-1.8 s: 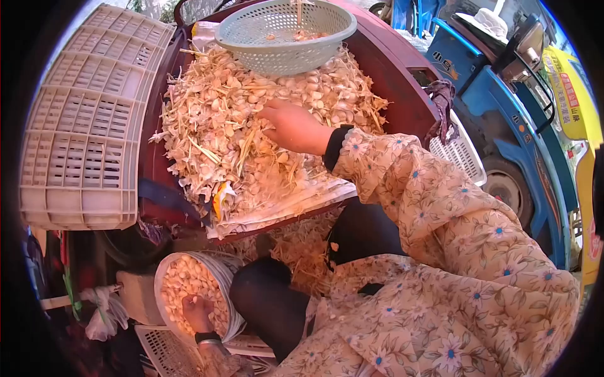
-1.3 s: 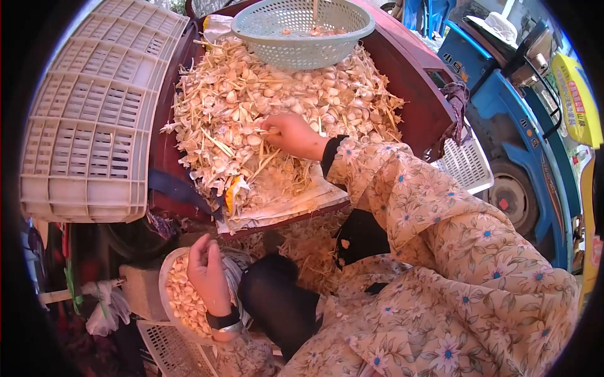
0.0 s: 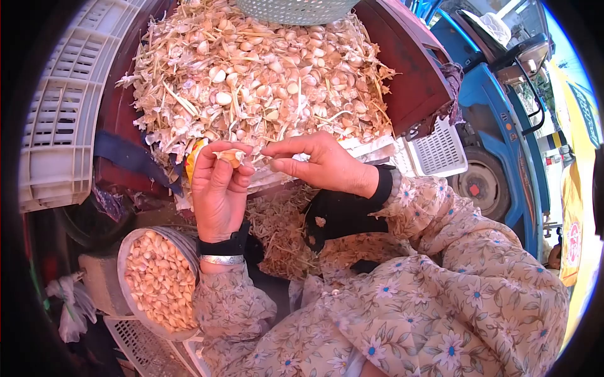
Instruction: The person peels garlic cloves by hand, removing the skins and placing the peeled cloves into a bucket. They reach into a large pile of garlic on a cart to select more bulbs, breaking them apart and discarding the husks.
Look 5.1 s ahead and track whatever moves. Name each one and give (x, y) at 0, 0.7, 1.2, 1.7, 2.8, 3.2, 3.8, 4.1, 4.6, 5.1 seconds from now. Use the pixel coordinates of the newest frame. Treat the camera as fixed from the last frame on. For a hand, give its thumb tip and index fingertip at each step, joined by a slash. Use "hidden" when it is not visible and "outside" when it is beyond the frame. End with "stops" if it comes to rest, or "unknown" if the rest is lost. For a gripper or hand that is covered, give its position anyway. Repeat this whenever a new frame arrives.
pale garlic clove: hidden hidden hidden (274, 199) (310, 249) (314, 230) (407, 286) (356, 241) (288, 181) (249, 145)
small garlic clove: hidden hidden hidden hidden (299, 269) (288, 272) (263, 278) hidden hidden hidden
left hand: (220, 159)/(224, 144) outside outside (167, 289)/(145, 277) (287, 267)/(289, 262) outside (243, 274)/(251, 270) (147, 267)/(144, 264) (225, 119)/(221, 114) (222, 130)/(253, 122)
right hand: (279, 165)/(270, 156) (258, 120)/(253, 114) (267, 119)/(260, 105) (284, 207)/(269, 191) (315, 238)/(303, 239) (317, 224)/(306, 224) (417, 273)/(393, 271) (509, 375)/outside outside (249, 151)/(241, 142)

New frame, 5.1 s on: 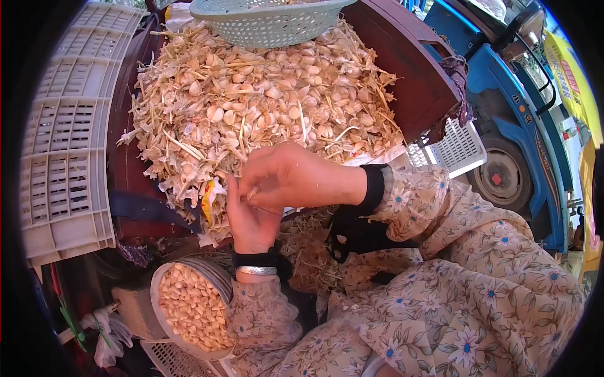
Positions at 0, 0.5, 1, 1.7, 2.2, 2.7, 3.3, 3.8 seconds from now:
pale garlic clove: (252, 193) (260, 194) (256, 187) (249, 193) (243, 197) (292, 197) (265, 198) hidden
slender garlic clove: hidden hidden (255, 156) (251, 165) (285, 299) hidden hidden hidden
white garlic clove: hidden hidden hidden hidden (307, 233) (286, 196) (276, 176) hidden
left hand: (227, 174)/(256, 161) (245, 170)/(258, 167) (234, 162)/(249, 157) (249, 173)/(242, 162) (217, 175)/(240, 166) (278, 171)/(290, 167) (277, 175)/(277, 166) (266, 297)/(293, 294)
right hand: (253, 199)/(244, 191) (220, 126)/(206, 118) (257, 163)/(244, 153) (258, 169)/(251, 156) (295, 282)/(272, 273) (289, 170)/(274, 159) (296, 131)/(284, 116) (274, 139)/(267, 121)

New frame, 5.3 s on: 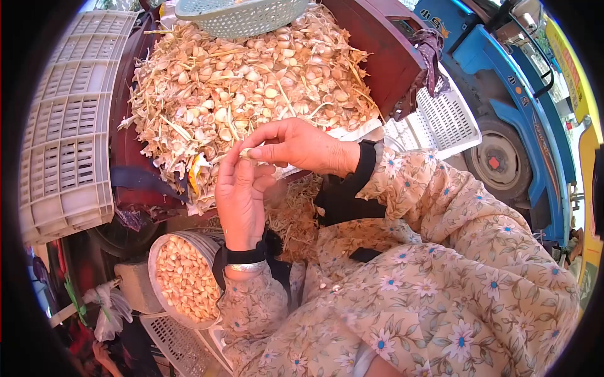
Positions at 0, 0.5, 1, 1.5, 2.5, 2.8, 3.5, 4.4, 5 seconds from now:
cream garlic clove: (247, 153) (247, 165) (299, 167) (382, 196) hidden hidden hidden hidden hidden
long dry garlic stalk: hidden hidden hidden hidden (390, 165) (416, 172) hidden hidden hidden
left hand: (247, 161)/(245, 144) (240, 168)/(239, 162) (295, 168)/(293, 164) (381, 201)/(383, 193) (419, 173)/(411, 163) (412, 176)/(411, 171) (325, 138)/(322, 130) (307, 91)/(302, 85) (360, 148)/(359, 140)
right hand: (252, 153)/(243, 153) (255, 139)/(255, 134) (267, 106)/(263, 98) (300, 105)/(295, 95) (417, 163)/(411, 170) (436, 175)/(434, 171) (341, 102)/(337, 95) (338, 105)/(336, 99) (340, 105)/(336, 100)

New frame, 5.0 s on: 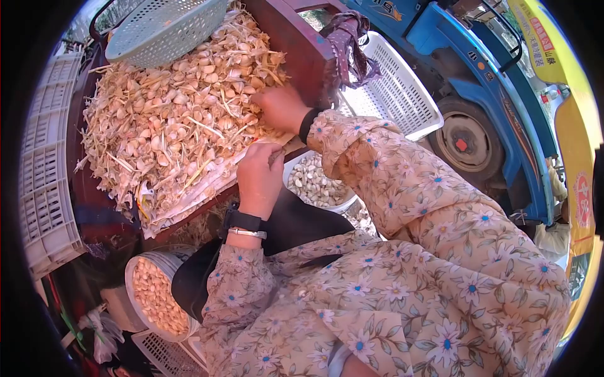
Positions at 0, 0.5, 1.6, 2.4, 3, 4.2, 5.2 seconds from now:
partial garlic bulb with stem: hidden hidden (226, 205) (356, 163) (398, 186) hidden hidden
plump garlic clove: hidden hidden hidden hidden hidden (325, 202) (331, 178)
left hand: (281, 157)/(279, 149) (252, 120)/(249, 110) (212, 218)/(213, 212) (300, 203)/(301, 191) (340, 194)/(334, 166) (312, 195)/(330, 194) (333, 179)/(331, 179)
right hand: (266, 111)/(261, 107) (265, 117)/(258, 108) (219, 226)/(214, 202) (343, 184)/(346, 167) (386, 199)/(392, 187) (408, 241)/(398, 227) (353, 177)/(349, 156)

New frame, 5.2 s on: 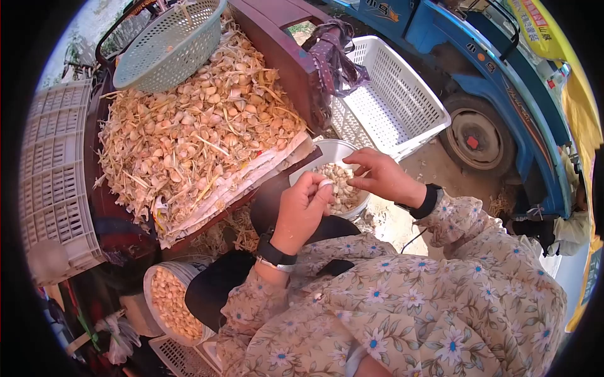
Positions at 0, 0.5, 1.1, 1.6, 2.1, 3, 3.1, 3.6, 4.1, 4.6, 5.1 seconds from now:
garlic clove with papery skin: hidden hidden hidden (206, 162) (225, 210) (221, 262) (222, 262) (211, 344) (189, 338) (176, 334) (168, 331)
left hand: (327, 185)/(327, 186) (145, 278)/(148, 273) (203, 219)/(202, 212) (207, 166)/(207, 159) (216, 210)/(219, 202) (212, 263)/(207, 252) (217, 264)/(212, 253) (201, 351)/(214, 325) outside outside (164, 335)/(162, 323)
right hand: (351, 183)/(345, 162) (236, 136)/(231, 134) (227, 139)/(230, 135) (215, 163)/(219, 155) (228, 198)/(224, 198) (242, 268)/(228, 244) (240, 269)/(224, 248) (241, 197)/(241, 191) (242, 131)/(246, 127) (234, 129)/(236, 122) (221, 153)/(221, 143)

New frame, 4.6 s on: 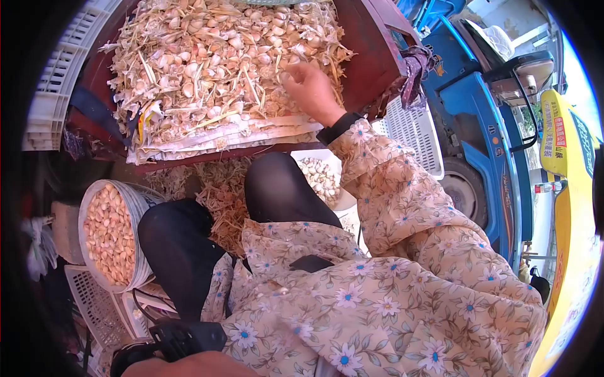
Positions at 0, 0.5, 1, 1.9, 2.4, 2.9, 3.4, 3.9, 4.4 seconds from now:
garlic clove with papery skin: (149, 287) (121, 275) hidden hidden hidden hidden hidden hidden hidden
white garlic clove: hidden hidden hidden hidden hidden (241, 71) (234, 84) (218, 88) (185, 89)
left hand: outside (113, 278)/(114, 258) (103, 260)/(99, 254) (235, 101)/(238, 86) (204, 88)/(205, 85) (236, 76)/(238, 68) (238, 87)/(237, 77) (212, 88)/(220, 82) (185, 85)/(186, 80)
right hand: (287, 78)/(291, 73) (252, 93)/(257, 84) (275, 86)/(277, 78) (248, 40)/(248, 32) (250, 65)/(252, 57) (248, 70)/(247, 64) (241, 80)/(244, 84) (271, 124)/(267, 108) (255, 92)/(257, 84)

